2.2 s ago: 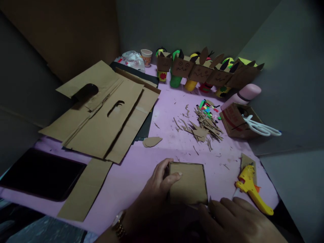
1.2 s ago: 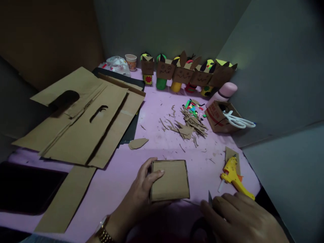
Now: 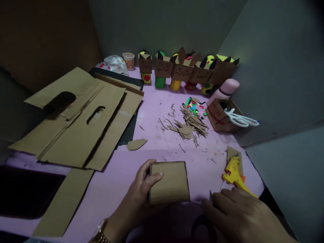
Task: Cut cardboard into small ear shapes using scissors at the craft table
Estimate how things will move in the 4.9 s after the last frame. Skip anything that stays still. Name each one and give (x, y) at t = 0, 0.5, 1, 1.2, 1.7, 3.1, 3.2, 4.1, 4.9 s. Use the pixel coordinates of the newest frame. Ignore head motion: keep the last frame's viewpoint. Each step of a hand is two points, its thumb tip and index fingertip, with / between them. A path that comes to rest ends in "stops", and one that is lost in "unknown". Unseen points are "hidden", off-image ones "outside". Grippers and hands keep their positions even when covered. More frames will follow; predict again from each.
right hand: (211, 207)/(205, 211) (207, 204)/(200, 209) (207, 203)/(199, 209) (207, 205)/(199, 211) (207, 203)/(198, 208) (206, 202)/(199, 209) (206, 203)/(199, 209) (210, 207)/(205, 210) (219, 204)/(209, 211)

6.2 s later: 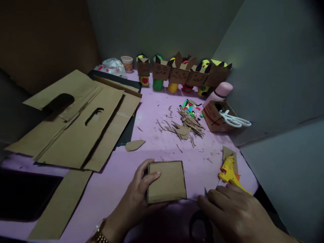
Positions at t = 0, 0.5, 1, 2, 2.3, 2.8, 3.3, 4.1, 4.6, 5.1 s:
black-handled scissors: (208, 204) (207, 204) (207, 204) (208, 202) (204, 205) (222, 184) (220, 188) (213, 198) (208, 185) (214, 188)
left hand: (164, 199)/(161, 175) (164, 199)/(161, 175) (164, 200)/(160, 174) (164, 199)/(161, 175) (166, 203)/(161, 175) (166, 205)/(162, 176) (164, 205)/(158, 170) (214, 237)/(203, 239) (216, 227)/(205, 234) (225, 231)/(213, 237)
right hand: (210, 203)/(201, 205) (209, 200)/(203, 211) (211, 200)/(203, 210) (208, 202)/(203, 208) (208, 206)/(195, 203) (220, 192)/(212, 177) (221, 187)/(214, 173) (222, 207)/(210, 201) (213, 205)/(204, 189) (209, 204)/(204, 189)

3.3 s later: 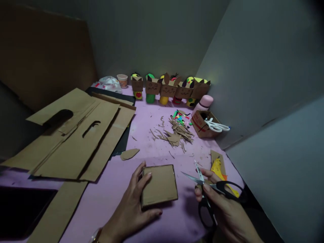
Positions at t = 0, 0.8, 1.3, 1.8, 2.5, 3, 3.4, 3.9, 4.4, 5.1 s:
black-handled scissors: (204, 184) (198, 193) (194, 183) (199, 185) (214, 184) (211, 199) (198, 206) (193, 206) (191, 207) (191, 212)
left hand: (159, 209)/(152, 175) (200, 227)/(193, 234) (200, 216)/(195, 228) (207, 219)/(202, 230) (160, 217)/(168, 211) (158, 211)/(141, 170) (158, 204)/(155, 178) (159, 206)/(156, 181) stops
right hand: (204, 182)/(200, 173) (203, 197)/(196, 196) (198, 199)/(192, 188) (196, 200)/(193, 188) (219, 186)/(207, 184) (202, 199)/(195, 195) (201, 210)/(185, 202) (195, 211)/(182, 202) (196, 201)/(181, 201) (197, 206)/(186, 204)

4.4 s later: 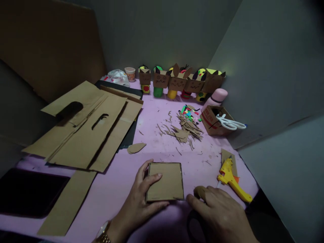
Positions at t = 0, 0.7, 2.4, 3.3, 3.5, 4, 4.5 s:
right hand: (205, 201)/(188, 198) (206, 206)/(193, 202) unknown

